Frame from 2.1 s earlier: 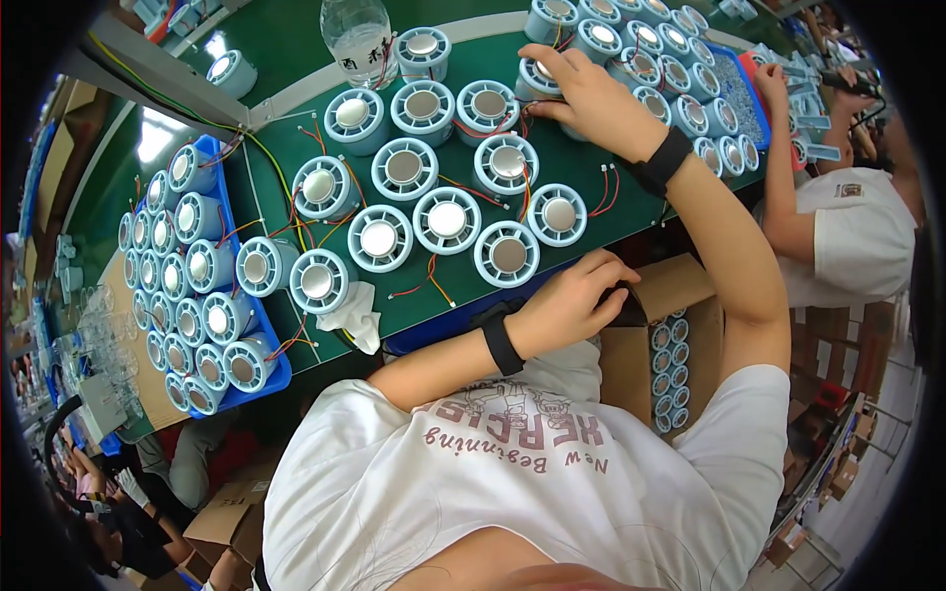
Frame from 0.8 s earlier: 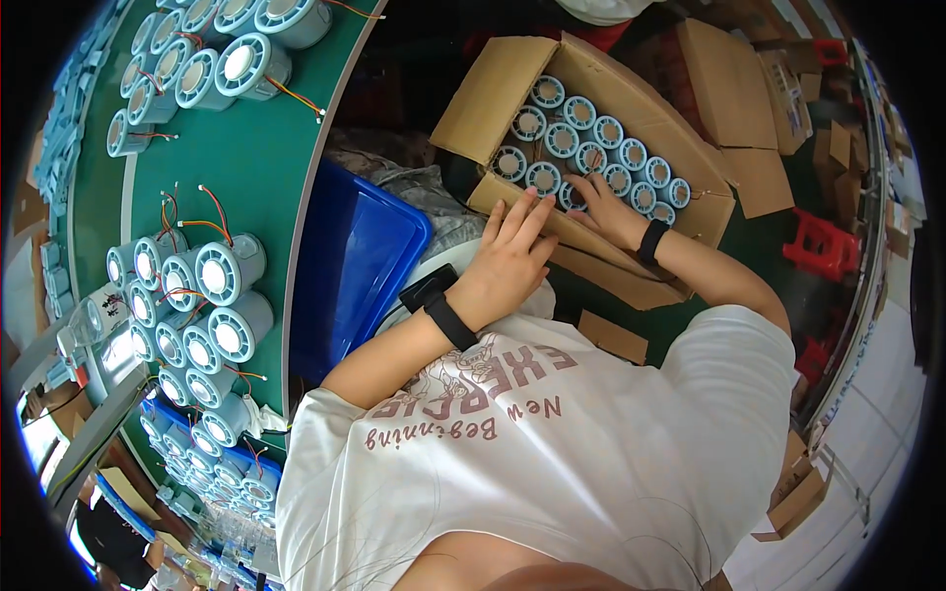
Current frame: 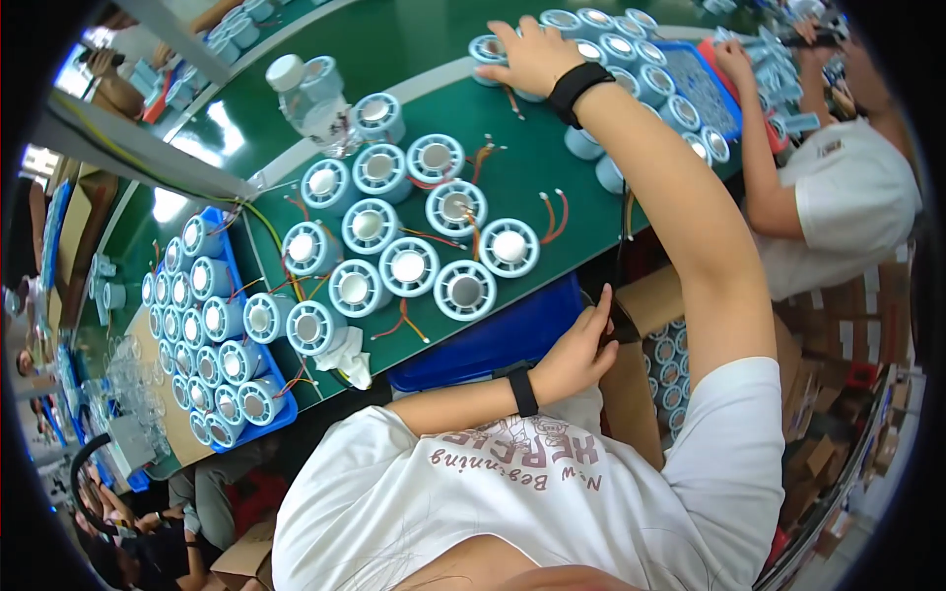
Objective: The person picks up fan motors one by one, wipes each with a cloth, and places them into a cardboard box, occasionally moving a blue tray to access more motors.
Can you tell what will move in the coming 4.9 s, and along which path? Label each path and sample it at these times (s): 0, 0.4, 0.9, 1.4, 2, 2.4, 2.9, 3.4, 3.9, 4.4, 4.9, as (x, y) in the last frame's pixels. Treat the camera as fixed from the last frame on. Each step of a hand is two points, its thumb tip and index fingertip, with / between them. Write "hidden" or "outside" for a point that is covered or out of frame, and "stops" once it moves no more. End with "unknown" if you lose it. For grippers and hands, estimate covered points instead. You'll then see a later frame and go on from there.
pair of light blue fan motors: (506, 65) (496, 75) (739, 324) (661, 422) (657, 442) (657, 441) (656, 441) (656, 443) (657, 446) hidden hidden
light blue fan motor: (321, 77) (321, 77) (321, 77) (321, 77) (321, 77) (321, 77) (321, 77) hidden hidden hidden (560, 4)
left hand: (612, 352)/(611, 291) (598, 334)/(592, 274) (625, 370)/(639, 327) (596, 435)/(619, 433) (606, 428)/(629, 424) (604, 428)/(626, 424) unknown
right hand: (487, 61)/(495, 25) (474, 78)/(480, 32) (722, 337)/(768, 282) (646, 446)/(661, 413) (664, 440)/(677, 427) (660, 438)/(678, 425) (657, 446)/(670, 436) (639, 458)/(651, 447) (643, 465)/(658, 445) (761, 329)/(779, 296) (560, 1)/outside

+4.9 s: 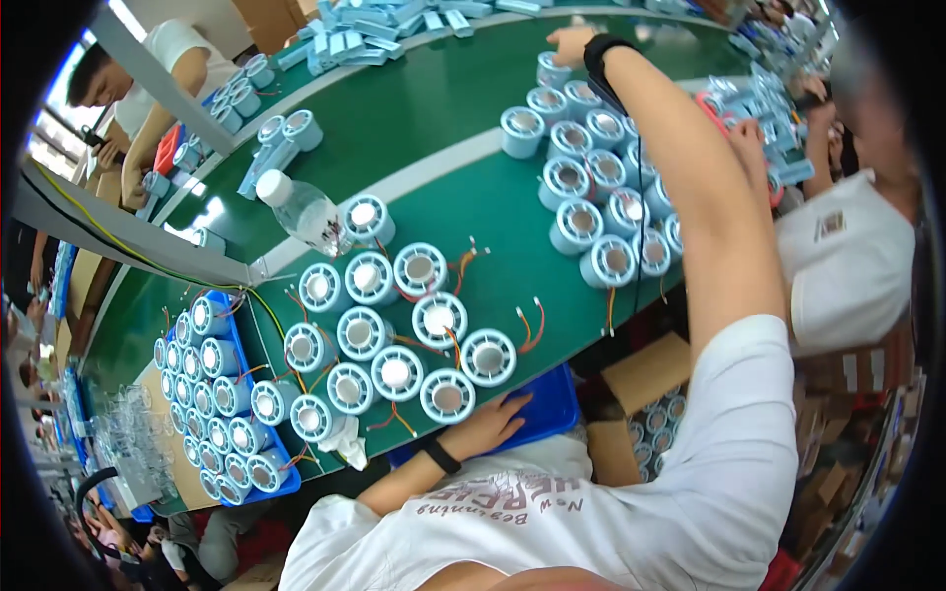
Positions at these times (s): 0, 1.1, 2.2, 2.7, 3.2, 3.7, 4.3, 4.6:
light blue fan motor: (554, 68) (589, 414) (692, 399) hidden hidden hidden hidden hidden
light blue fan motor: hidden (321, 167) (321, 167) (321, 167) (321, 167) (374, 130) (602, 422) (622, 442)
left hand: (522, 422)/(531, 392) (511, 449)/(582, 401) (581, 428)/(596, 407) (576, 430)/(599, 421) (533, 453)/(557, 450) (497, 457)/(517, 453) (588, 469)/(570, 376) (588, 478)/(603, 411)
right hand: (552, 70)/(546, 40) (626, 482)/(555, 392) (689, 404)/(711, 380) (697, 372)/(727, 338) (348, 117)/(316, 108) (401, 142)/(359, 111) (660, 434)/(623, 372) (661, 486)/(659, 391)

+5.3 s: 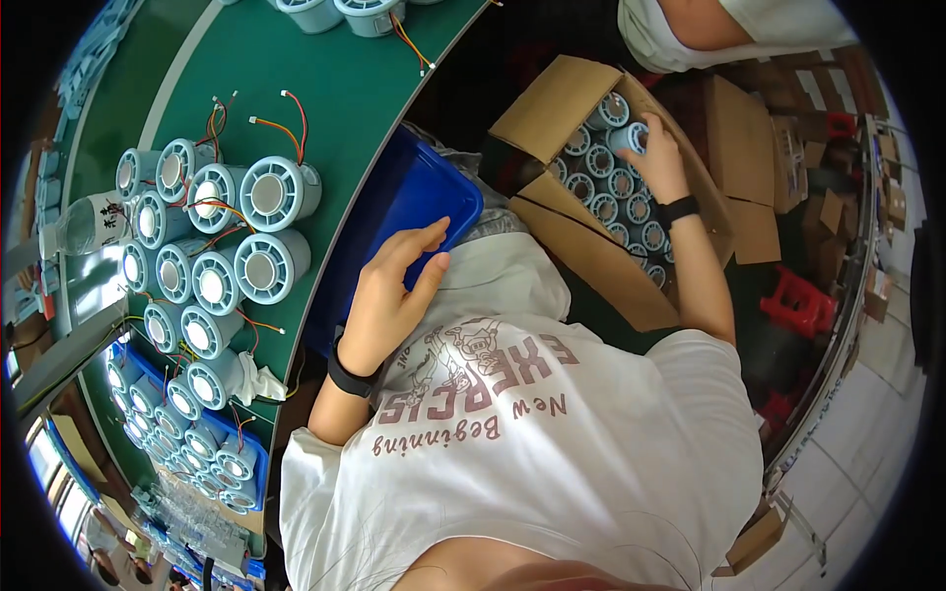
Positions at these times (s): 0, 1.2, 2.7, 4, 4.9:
light blue fan motor: (628, 140) hidden hidden (547, 177) (547, 177)
light blue fan motor: (278, 194) (351, 258) (295, 321) (230, 5) hidden
light blue fan motor: (182, 168) (182, 168) (182, 168) (182, 168) (170, 116)
left hand: (448, 259)/(446, 223) (428, 293)/(362, 204) (404, 312)/(292, 239) (329, 288)/(241, 271) (316, 282)/(219, 273)
right hand: (627, 146)/(648, 120) (374, 226)/(351, 174) (467, 318)/(340, 260) (216, 17)/outside (209, 94)/(164, 77)

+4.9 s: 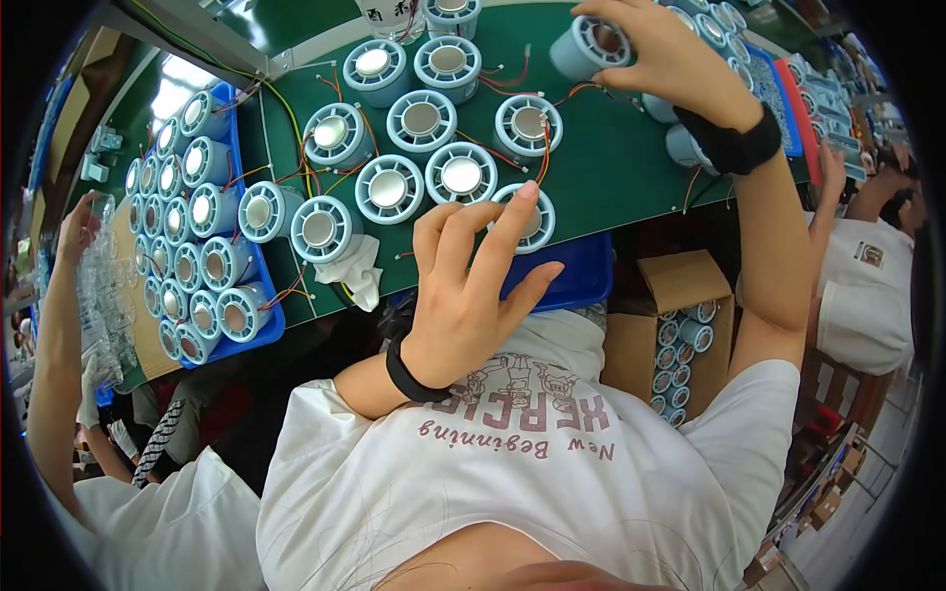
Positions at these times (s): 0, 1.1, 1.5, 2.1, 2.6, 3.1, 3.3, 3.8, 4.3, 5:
light blue fan motor: (591, 47) (594, 226) (602, 234) (587, 236) (644, 57) (636, 62) (636, 62) hidden hidden hidden
light blue fan motor: (523, 217) (523, 217) (523, 217) (523, 217) (523, 217) (528, 217) (533, 255) (571, 272) (596, 281) (610, 286)
left hand: (539, 260)/(530, 183) (566, 271)/(542, 119) (587, 295)/(533, 120) (585, 301)/(514, 126) (540, 275)/(547, 204) (532, 254)/(510, 183) (538, 252)/(522, 208) (550, 297)/(539, 216) (565, 331)/(556, 196) (568, 332)/(588, 225)
right hand: (611, 72)/(592, 12) (614, 302)/(625, 166) (625, 287)/(637, 172) (620, 289)/(586, 163) (629, 79)/(650, 40) (627, 135)/(614, 83) (578, 257)/(539, 210) (562, 325)/(641, 164) (569, 338)/(678, 176) (586, 332)/(584, 226)

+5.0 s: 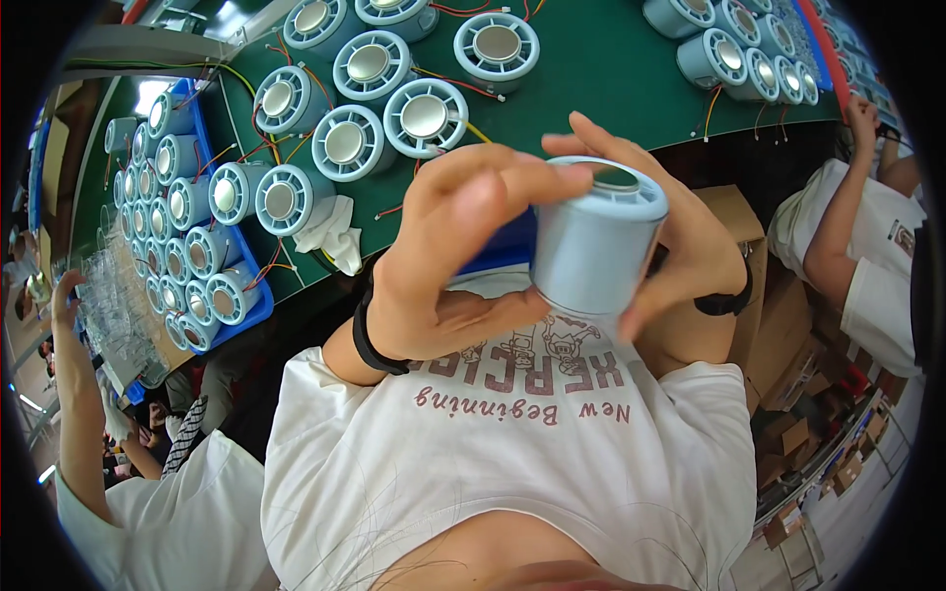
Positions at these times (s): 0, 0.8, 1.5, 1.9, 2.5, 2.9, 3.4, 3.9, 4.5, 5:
light blue fan motor: (597, 236) (634, 5) stops
light blue fan motor: (495, 49) (495, 49) (544, 65) (575, 114) (546, 177) (521, 205) (519, 215) (367, 404) (362, 325) (722, 239)
white wiping cloth: (331, 233) (331, 233) (331, 233) (331, 233) (331, 233) (331, 233) (331, 233) (322, 226) (498, 195) (738, 261)
left hand: (561, 289)/(517, 162) (467, 220)/(483, 194) (475, 169)/(482, 119) (488, 178)/(493, 103) (533, 244)/(489, 90) (546, 259)/(484, 81) (548, 329)/(526, 133) (413, 464)/(375, 380) (365, 339)/(374, 235) (744, 200)/(735, 212)
right hand: (584, 287)/(569, 160) (604, 37)/outside (567, 93)/(513, 29) (608, 148)/(572, 50) (592, 248)/(571, 94) (567, 284)/(550, 101) (560, 317)/(564, 235) (368, 258)/(345, 242) (535, 220)/(519, 190) (725, 262)/(733, 241)

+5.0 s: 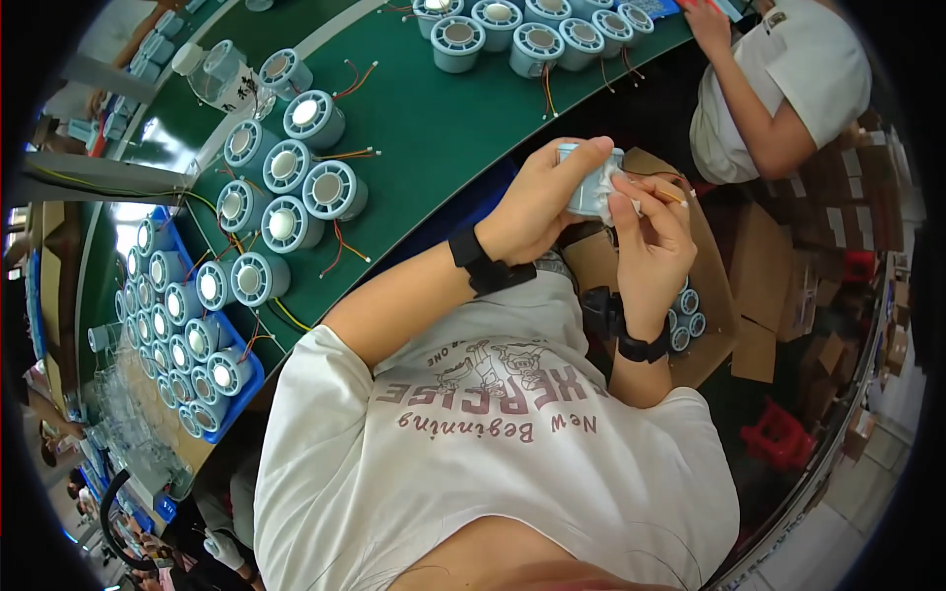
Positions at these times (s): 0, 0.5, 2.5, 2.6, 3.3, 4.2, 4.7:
light blue fan motor: (590, 179) (575, 154) (440, 162) (441, 157) (386, 92) (377, 159) (329, 272)
white wiping cloth: (615, 189) (571, 173) hidden hidden (426, 133) (423, 172) (282, 210)
clear plastic cover cup: hidden hidden (412, 228) (413, 225) (413, 293) hidden hidden
left hand: (594, 138)/(602, 155) (597, 132)/(595, 136) (465, 262)/(408, 175) (467, 256)/(404, 173) (438, 332)/(393, 249) (230, 351)/(146, 324) (363, 329)/(277, 241)
right hand: (607, 197)/(608, 178) (587, 169)/(578, 146) (415, 152)/(442, 130) (415, 139)/(441, 127) (381, 87)/(412, 58) (361, 151)/(366, 126) (315, 174)/(268, 119)

